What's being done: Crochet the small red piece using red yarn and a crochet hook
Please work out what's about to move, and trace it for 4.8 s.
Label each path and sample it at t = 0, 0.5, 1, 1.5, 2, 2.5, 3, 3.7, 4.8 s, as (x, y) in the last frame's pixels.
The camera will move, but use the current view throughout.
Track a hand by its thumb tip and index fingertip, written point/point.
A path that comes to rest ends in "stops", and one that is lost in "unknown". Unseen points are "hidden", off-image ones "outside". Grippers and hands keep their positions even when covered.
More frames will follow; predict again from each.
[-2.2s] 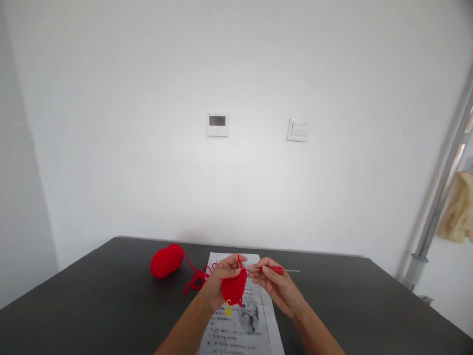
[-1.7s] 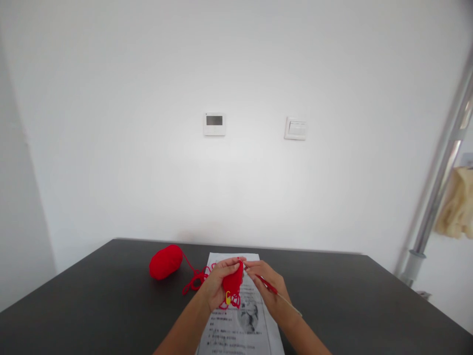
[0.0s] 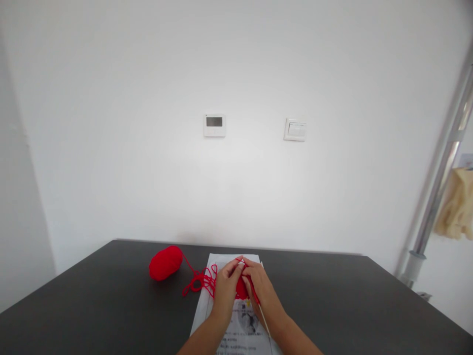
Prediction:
small red crochet piece: (242, 288) (238, 289) (238, 292) (236, 292) (227, 290) (222, 292) (219, 299) (220, 307) (226, 296)
red-handled crochet hook: (256, 298) (262, 295) (261, 289) (266, 282) (267, 283) (266, 279) (268, 278) (269, 284) (267, 274)
left hand: (245, 265)/(245, 258) (240, 266)/(241, 268) (243, 268)/(246, 267) (243, 277)/(247, 265) (237, 273)/(240, 262) (235, 278)/(238, 271) (233, 287)/(237, 282) (233, 300)/(235, 295) (238, 287)/(237, 282)
right hand: (246, 279)/(239, 275) (245, 282)/(239, 282) (247, 280)/(241, 282) (248, 277)/(243, 277) (247, 278)/(242, 278) (248, 279)/(243, 280) (251, 281)/(247, 284) (253, 292)/(248, 295) (255, 271)/(255, 276)

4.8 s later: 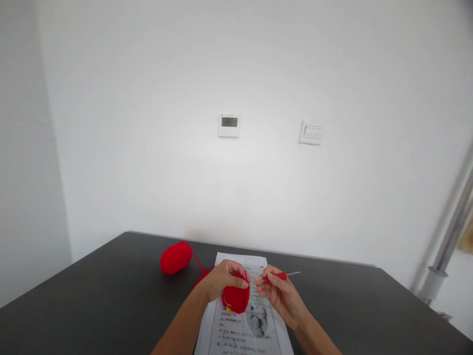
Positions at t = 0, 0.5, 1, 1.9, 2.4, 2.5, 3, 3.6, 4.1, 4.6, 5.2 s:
small red crochet piece: (236, 296) (238, 294) (242, 292) (243, 291) (245, 292) (247, 292) (249, 291) (249, 293) (247, 290) stops
red-handled crochet hook: (278, 277) (277, 301) (277, 297) (279, 286) (280, 293) (281, 291) (283, 286) (282, 280) (280, 282) (282, 281) (284, 277)
left hand: (249, 288)/(247, 283) (249, 278)/(248, 277) (252, 277)/(249, 276) (252, 274)/(252, 269) (254, 276)/(256, 270) (255, 277)/(256, 270) (254, 278)/(256, 268) (254, 278)/(255, 264) (252, 279)/(255, 266) stops
right hand: (266, 273)/(266, 278) (259, 288)/(249, 285) (260, 285)/(250, 282) (259, 277)/(255, 278) (261, 281)/(254, 278) (262, 280)/(255, 278) (264, 276)/(258, 276) (261, 274)/(256, 275) (261, 275)/(256, 277) (262, 273)/(257, 276) (266, 272)/(261, 275)

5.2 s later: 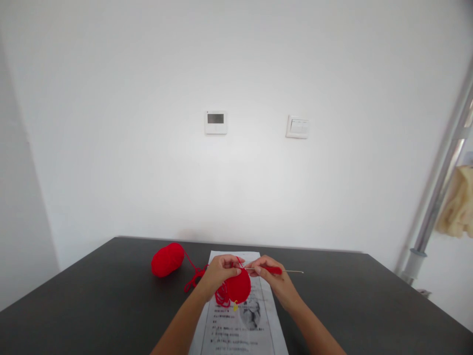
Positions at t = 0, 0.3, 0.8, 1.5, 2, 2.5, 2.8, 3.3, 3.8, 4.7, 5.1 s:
red-handled crochet hook: (274, 270) (274, 273) (273, 278) (255, 295) (257, 293) (262, 291) (259, 296) (253, 295) (256, 293) (265, 283) (266, 282)
right hand: (256, 266)/(252, 270) (256, 269)/(254, 274) (255, 272)/(251, 278) (245, 281)/(237, 281) (245, 279)/(237, 279) (249, 278)/(242, 279) (248, 279)/(239, 277) (247, 276)/(239, 271) (247, 275)/(242, 276) (250, 273)/(245, 273) (250, 272)/(247, 277)

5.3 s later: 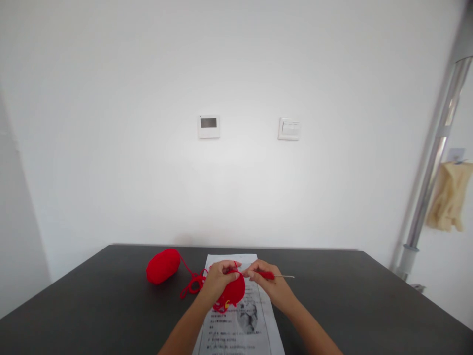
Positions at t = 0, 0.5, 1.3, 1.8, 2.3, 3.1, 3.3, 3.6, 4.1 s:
small red crochet piece: (234, 289) (236, 290) (237, 301) (239, 311) (234, 290) (237, 290) (235, 291) stops
red-handled crochet hook: (267, 275) (274, 267) (272, 272) (268, 273) (273, 266) (270, 265) (268, 268) (268, 269) (267, 292)
left hand: (239, 275)/(241, 267) (243, 274)/(244, 267) (244, 284)/(249, 277) (247, 292)/(252, 286) (243, 276)/(242, 268) (243, 272)/(241, 268) stops
right hand: (249, 271)/(249, 278) (259, 264)/(258, 271) (262, 275)/(262, 276) (259, 270)/(258, 278) (256, 264)/(255, 272) (259, 260)/(255, 271) (256, 262)/(253, 272) (256, 264)/(252, 273) (249, 280)/(241, 276)

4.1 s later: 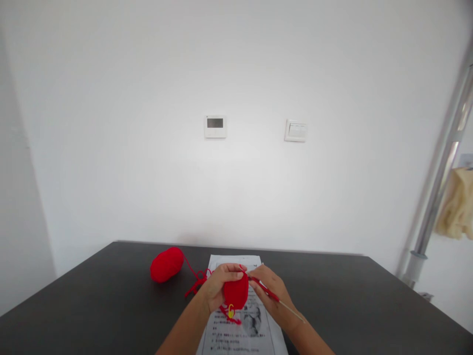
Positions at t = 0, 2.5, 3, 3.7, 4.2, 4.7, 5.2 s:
small red crochet piece: (236, 292) (295, 253) (255, 296) (255, 294) (243, 315) (254, 284) (248, 284)
red-handled crochet hook: (272, 295) (323, 267) (277, 268) (276, 269) (264, 281) (280, 269) (277, 272)
left hand: (244, 275)/(245, 270) (197, 259)/(204, 245) (232, 254)/(240, 256) (236, 256)/(245, 262) (225, 251)/(233, 244) (228, 252)/(232, 253) (244, 261)/(251, 265)
right hand: (253, 282)/(246, 278) (307, 249)/(307, 250) (263, 267)/(258, 274) (263, 265)/(258, 273) (247, 280)/(244, 289) (264, 261)/(258, 268) (260, 263)/(252, 267)

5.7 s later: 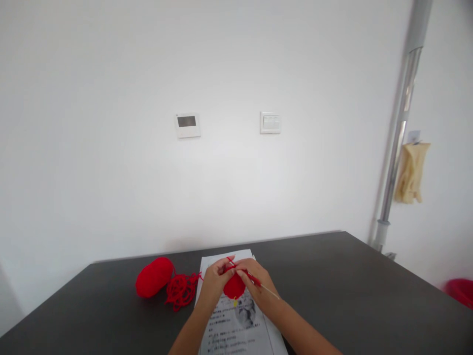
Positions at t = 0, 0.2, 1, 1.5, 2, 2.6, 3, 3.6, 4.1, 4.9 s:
small red crochet piece: (234, 285) (233, 284) (221, 292) (224, 292) (217, 288) (213, 290) (210, 294) (209, 296) (211, 300) (213, 297)
red-handled crochet hook: (255, 281) (248, 292) (252, 285) (253, 285) (252, 275) (253, 275) (252, 278) (252, 278) (255, 276) (256, 279)
left hand: (237, 269)/(236, 257) (236, 267)/(235, 256) (229, 279)/(236, 270) (233, 277)/(235, 266) (228, 276)/(229, 270) (223, 278)/(226, 272) (221, 281)/(225, 277) (221, 284)/(223, 279) (224, 287)/(225, 283) (226, 287)/(226, 282)
right hand: (240, 272)/(232, 273) (237, 277)/(229, 275) (235, 281)/(230, 280) (237, 279)/(232, 277) (235, 272)/(231, 275) (236, 273)/(231, 275) (235, 279)/(229, 281) (234, 280)/(230, 282) (237, 281)/(233, 284) (238, 285)/(233, 285)

